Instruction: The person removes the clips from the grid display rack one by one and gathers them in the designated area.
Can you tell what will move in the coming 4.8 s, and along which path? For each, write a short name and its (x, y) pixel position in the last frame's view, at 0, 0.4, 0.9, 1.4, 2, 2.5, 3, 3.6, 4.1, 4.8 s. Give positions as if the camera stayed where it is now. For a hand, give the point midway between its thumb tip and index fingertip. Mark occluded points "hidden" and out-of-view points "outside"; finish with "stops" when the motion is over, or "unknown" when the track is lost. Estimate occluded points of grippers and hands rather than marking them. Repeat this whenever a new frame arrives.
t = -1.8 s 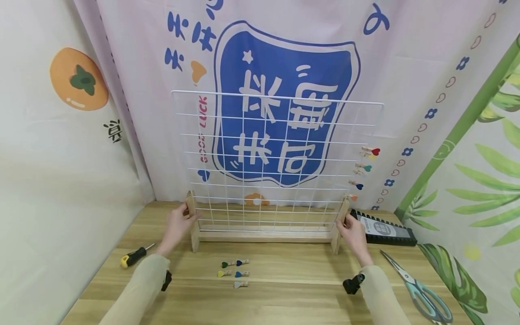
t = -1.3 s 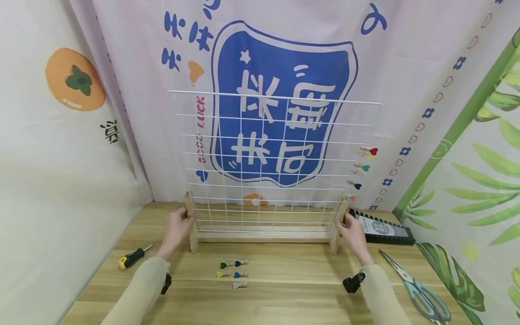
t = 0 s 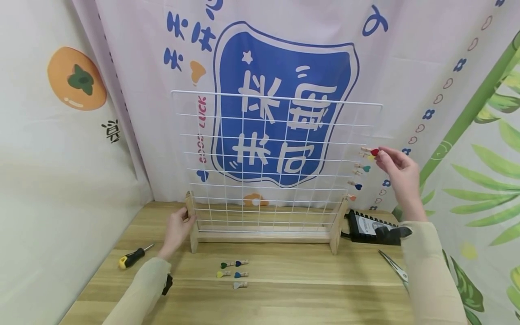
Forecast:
red heart wooden clip: (371, 152) (370, 152) (371, 151) (375, 151) (379, 168) (340, 216) (313, 247) (306, 258) (304, 261) (302, 263)
right hand: (372, 151) (368, 150) (370, 150) (374, 149) (376, 169) (338, 215) (309, 245) (300, 254) (299, 257) (303, 254)

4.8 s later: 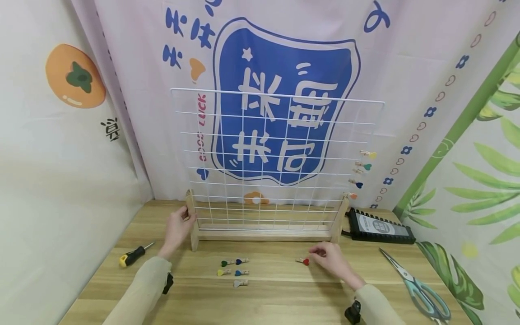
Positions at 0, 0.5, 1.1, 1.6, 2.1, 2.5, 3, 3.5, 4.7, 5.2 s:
yellow heart wooden clip: (369, 153) (369, 153) (369, 153) (368, 154) (369, 154) (375, 160) (358, 200) (331, 247) (317, 264) (317, 264)
right hand: (303, 252) (340, 201) (373, 155) (367, 155) (368, 155) (374, 161) (356, 202) (328, 246) (314, 263) (327, 233)

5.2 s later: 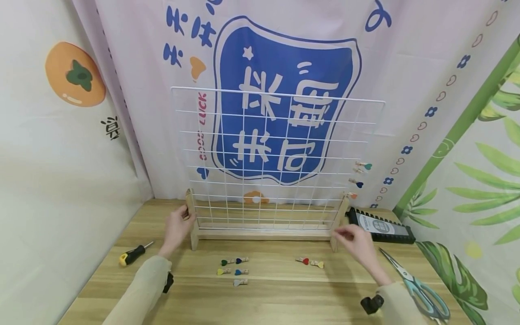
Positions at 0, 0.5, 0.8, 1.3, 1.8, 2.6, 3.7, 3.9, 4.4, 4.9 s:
teal heart wooden clip: (365, 165) (365, 165) (364, 165) (363, 166) (363, 166) (373, 181) (313, 256) (307, 262) (303, 271) (302, 272)
right hand: (327, 233) (362, 181) (364, 167) (361, 165) (362, 166) (370, 184) (310, 256) (304, 261) (298, 269) (298, 272)

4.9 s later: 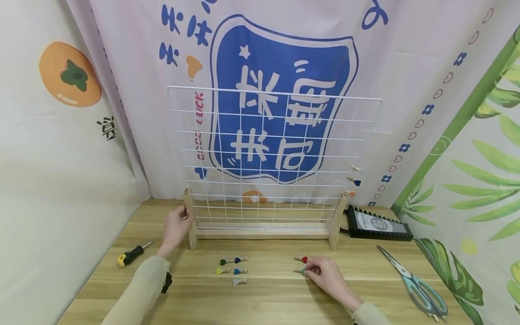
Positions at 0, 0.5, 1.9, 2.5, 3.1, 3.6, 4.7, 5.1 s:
pale grey heart wooden clip: (357, 169) (357, 169) (358, 170) (364, 170) (350, 208) (328, 249) (317, 272) (318, 272)
right hand: (297, 271) (320, 234) (358, 172) (363, 174) (349, 210) (324, 249) (313, 271) (319, 263)

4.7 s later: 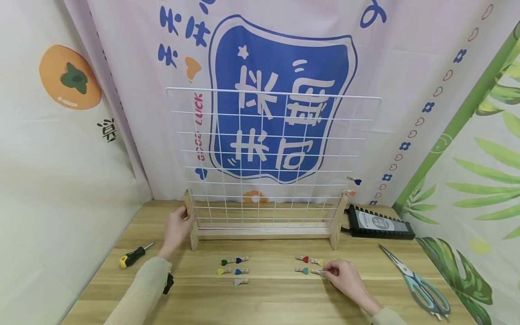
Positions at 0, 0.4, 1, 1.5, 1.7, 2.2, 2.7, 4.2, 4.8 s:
dark blue heart wooden clip: (355, 181) (355, 181) (355, 181) (354, 180) (354, 181) (354, 181) (360, 185) (309, 271) (301, 280)
right hand: (314, 271) (320, 263) (353, 196) (352, 182) (353, 182) (353, 183) (358, 186) (305, 269) (297, 280)

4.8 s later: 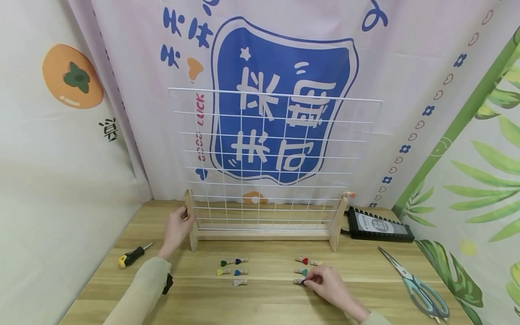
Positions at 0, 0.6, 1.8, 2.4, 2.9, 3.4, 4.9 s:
coral pink heart wooden clip: (350, 195) (350, 195) (349, 194) (349, 194) (349, 194) (355, 198) (329, 266)
right hand: (297, 281) (299, 281) (349, 194) (346, 194) (347, 194) (353, 201) (324, 266)

